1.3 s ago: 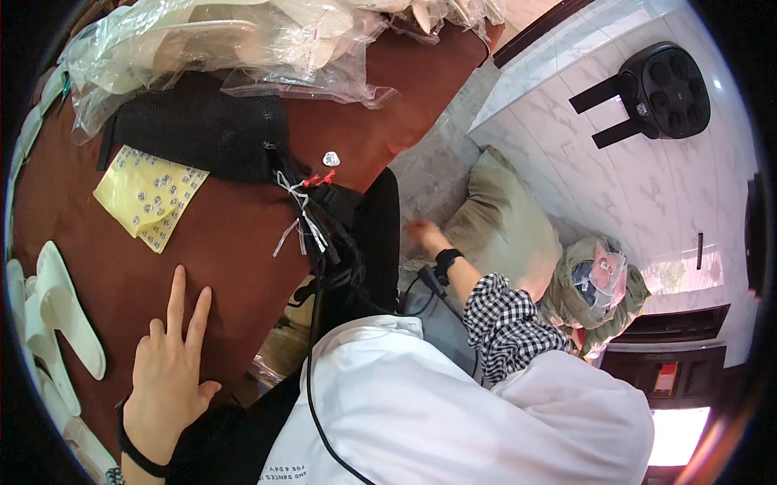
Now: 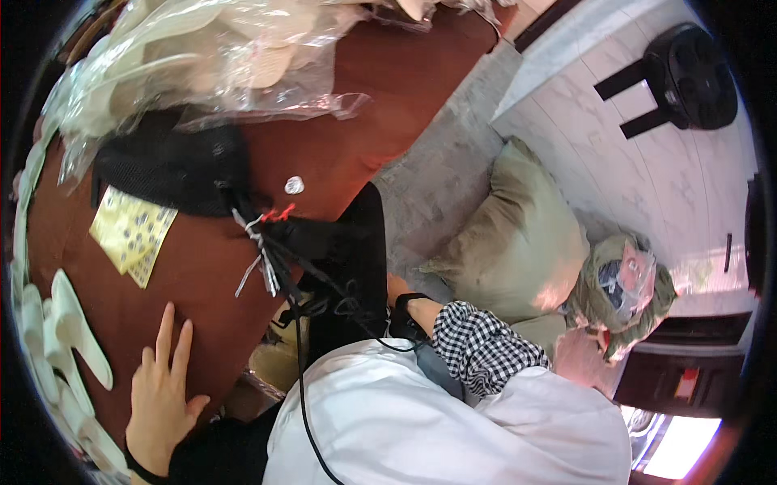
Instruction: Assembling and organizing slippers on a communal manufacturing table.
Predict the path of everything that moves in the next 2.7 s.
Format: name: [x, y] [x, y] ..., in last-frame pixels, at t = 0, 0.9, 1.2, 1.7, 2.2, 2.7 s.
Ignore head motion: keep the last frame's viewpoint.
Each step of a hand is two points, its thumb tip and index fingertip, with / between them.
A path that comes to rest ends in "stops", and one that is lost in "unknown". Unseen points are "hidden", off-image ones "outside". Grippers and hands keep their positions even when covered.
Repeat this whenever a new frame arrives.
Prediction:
left hand: [198, 414]/[182, 328] [199, 412]/[192, 349] [147, 340]/[130, 304] [185, 341]/[158, 302] [179, 351]/[155, 312] [176, 352]/[158, 308]
right hand: [369, 288]/[373, 280] [400, 280]/[400, 275] [402, 231]/[397, 234] [361, 384]/[354, 361] unknown

